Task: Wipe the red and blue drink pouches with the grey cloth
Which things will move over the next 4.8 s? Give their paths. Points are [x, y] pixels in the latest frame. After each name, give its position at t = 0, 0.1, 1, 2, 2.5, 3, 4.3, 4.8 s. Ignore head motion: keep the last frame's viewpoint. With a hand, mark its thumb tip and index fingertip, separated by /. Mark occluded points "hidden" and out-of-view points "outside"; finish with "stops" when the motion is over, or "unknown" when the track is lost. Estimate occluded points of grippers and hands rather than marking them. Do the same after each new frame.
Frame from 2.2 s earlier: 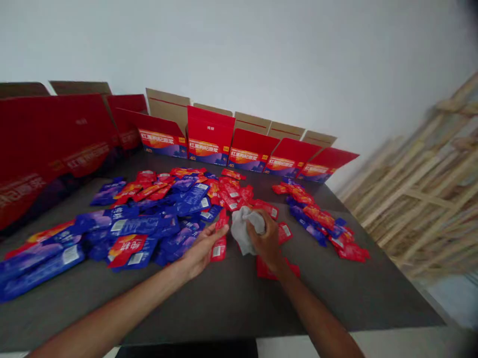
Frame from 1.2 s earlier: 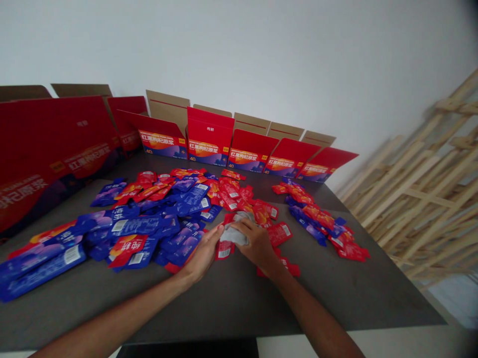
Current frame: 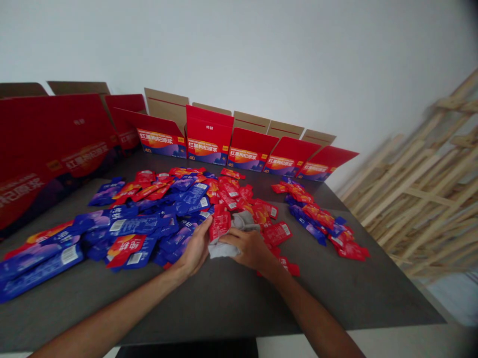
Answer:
grey cloth: [229, 242] [230, 237] [236, 228] [297, 196] [297, 200] [285, 198] [248, 233] [244, 248]
red drink pouch: [220, 226] [223, 228] [226, 241] [299, 173] hidden hidden hidden hidden
blue drink pouch: hidden hidden hidden hidden hidden [187, 199] [189, 205] [206, 224]
left hand: [217, 217]/[228, 214] [219, 220]/[228, 217] [222, 222]/[232, 219] [220, 224]/[228, 216] [218, 223]/[228, 218] [214, 222]/[220, 214] [194, 199]/[190, 197] [203, 206]/[209, 205]
right hand: [228, 254]/[217, 241] [231, 246]/[221, 233] [235, 236]/[229, 222] [301, 179]/[300, 181] [300, 190]/[300, 192] [283, 186]/[282, 186] [246, 225]/[245, 221] [243, 231]/[244, 233]

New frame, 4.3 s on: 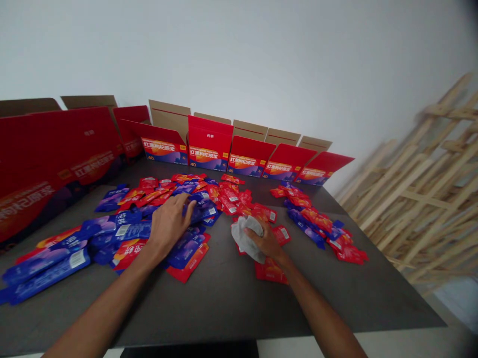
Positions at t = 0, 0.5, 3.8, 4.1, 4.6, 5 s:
grey cloth: [247, 237] [244, 252] [238, 262] [229, 273] [226, 273] [231, 261]
blue drink pouch: [191, 210] [207, 228] hidden [212, 252] [214, 248] [212, 247]
left hand: [195, 204]/[192, 203] [204, 211]/[210, 210] unknown
right hand: [246, 229]/[244, 226] [242, 235]/[244, 236] [228, 250]/[232, 254] [220, 263]/[222, 261] [217, 272]/[212, 257] [223, 260]/[220, 243]

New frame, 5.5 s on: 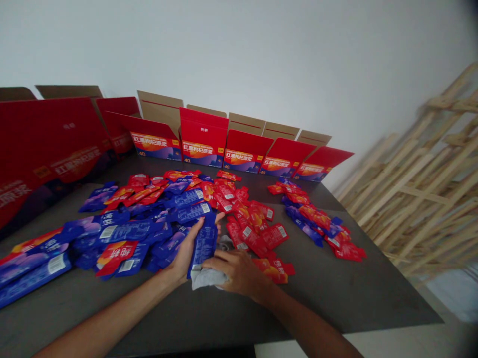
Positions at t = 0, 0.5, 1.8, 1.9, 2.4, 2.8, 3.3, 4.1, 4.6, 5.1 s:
grey cloth: [211, 273] [212, 269] [217, 273] [216, 274] [232, 264] [247, 250] [270, 241] [302, 228] [257, 255] [255, 259]
blue drink pouch: [203, 246] [205, 247] [206, 246] [206, 244] [213, 242] [228, 232] hidden hidden hidden hidden
red drink pouch: [236, 234] [236, 234] [236, 234] [236, 234] [236, 234] [236, 234] [236, 234] [236, 234] [233, 231] [226, 233]
left hand: [207, 220]/[220, 215] [209, 222]/[222, 217] [204, 221]/[217, 219] [203, 220]/[217, 219] [219, 229]/[217, 218] [216, 224]/[220, 215] [216, 227]/[222, 222] [220, 232]/[229, 234] [228, 260]/[243, 245] [232, 254]/[232, 250]
right hand: [212, 281]/[201, 266] [214, 277]/[204, 261] [216, 282]/[203, 255] [216, 287]/[201, 259] [224, 254]/[221, 245] [243, 236]/[242, 233] unknown

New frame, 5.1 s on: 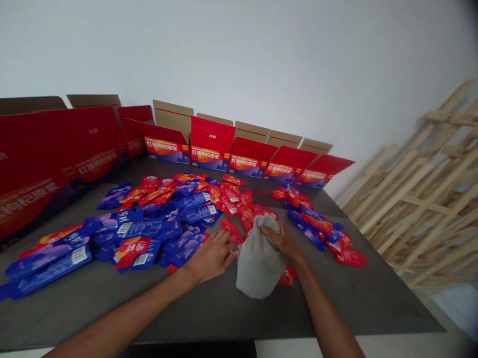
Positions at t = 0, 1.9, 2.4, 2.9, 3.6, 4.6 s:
grey cloth: [259, 260] [239, 254] [242, 250] [231, 260] [230, 265] [243, 255]
left hand: [237, 253]/[236, 250] [223, 233]/[241, 233] unknown
right hand: [261, 228]/[262, 231] [239, 246]/[236, 234] [244, 238]/[243, 228] [230, 261]/[224, 246] [230, 262]/[224, 246] [244, 245]/[242, 236]

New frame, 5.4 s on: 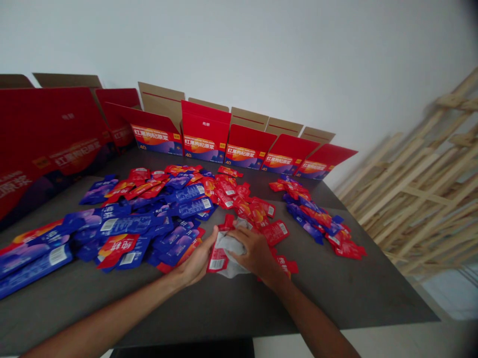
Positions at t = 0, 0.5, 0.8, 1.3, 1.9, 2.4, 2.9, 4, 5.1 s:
grey cloth: [235, 251] [236, 253] [227, 260] [238, 251] [235, 249] [229, 261] [234, 263] [293, 198] [253, 230]
red drink pouch: [220, 250] [221, 250] [218, 240] [222, 251] [220, 250] [213, 233] [220, 236] hidden hidden
left hand: [220, 226]/[237, 226] [222, 229]/[238, 230] [215, 222]/[234, 223] [221, 229]/[237, 231] [219, 227]/[236, 228] [209, 217]/[224, 213] [215, 221]/[229, 217] [235, 249]/[243, 251] [201, 230]/[197, 230]
right hand: [228, 251]/[223, 236] [232, 243]/[229, 227] [223, 263]/[216, 246] [234, 243]/[231, 227] [231, 247]/[228, 231] [223, 251]/[224, 227] [230, 238]/[233, 245] [297, 182]/[296, 187] [251, 217]/[252, 222]

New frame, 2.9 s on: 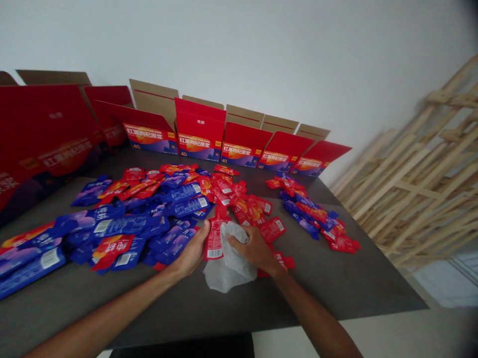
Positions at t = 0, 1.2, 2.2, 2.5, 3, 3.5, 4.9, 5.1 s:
grey cloth: [232, 261] [290, 195] [250, 227] [248, 230] [247, 230] [248, 228] [223, 241] [219, 251]
blue drink pouch: [177, 242] [177, 242] [177, 242] [180, 235] [197, 233] [194, 229] [213, 246] [213, 246]
left hand: [211, 220]/[226, 216] [233, 247]/[241, 249] [198, 229]/[194, 230] [199, 232]/[197, 237] [204, 240]/[205, 222] [209, 221]/[213, 211] [215, 224]/[229, 227] unknown
right hand: [227, 237]/[230, 243] [293, 179]/[292, 184] [248, 215]/[249, 220] [245, 219]/[246, 221] [245, 219]/[245, 222] [249, 216]/[249, 215] [222, 249]/[217, 234] [215, 265]/[204, 251]

